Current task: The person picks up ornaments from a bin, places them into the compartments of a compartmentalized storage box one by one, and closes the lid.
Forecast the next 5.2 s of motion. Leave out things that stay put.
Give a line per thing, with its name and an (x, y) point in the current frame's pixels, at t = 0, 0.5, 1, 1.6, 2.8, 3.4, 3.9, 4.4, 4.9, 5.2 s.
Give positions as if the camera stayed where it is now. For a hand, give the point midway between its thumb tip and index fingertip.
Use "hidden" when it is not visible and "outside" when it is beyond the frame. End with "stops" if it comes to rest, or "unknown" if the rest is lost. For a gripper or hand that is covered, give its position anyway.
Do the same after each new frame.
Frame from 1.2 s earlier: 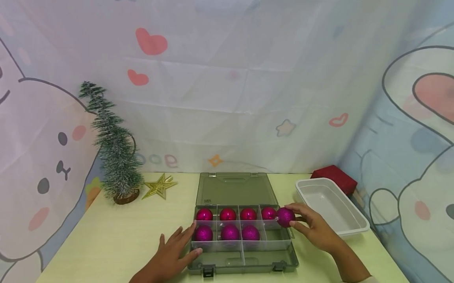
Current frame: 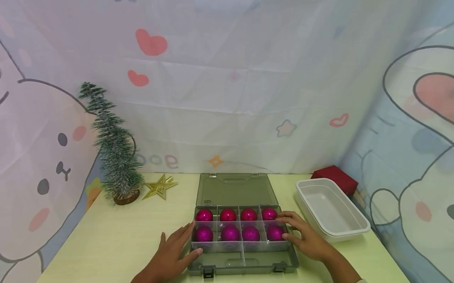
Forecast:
left hand: (198, 228) (196, 208) (199, 201) (198, 200) (194, 201) (201, 237) (205, 252) (209, 253) stops
right hand: (272, 221) (276, 202) (272, 202) (273, 202) (290, 201) (279, 246) (276, 255) stops

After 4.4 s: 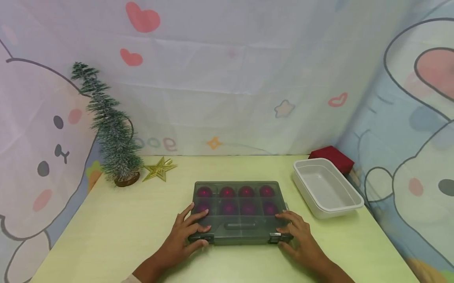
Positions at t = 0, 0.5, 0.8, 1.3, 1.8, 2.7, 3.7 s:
left hand: (209, 231) (210, 228) (209, 229) (210, 229) (209, 228) (209, 228) (209, 219)
right hand: (272, 233) (271, 234) (273, 233) (272, 235) (272, 233) (271, 233) (267, 223)

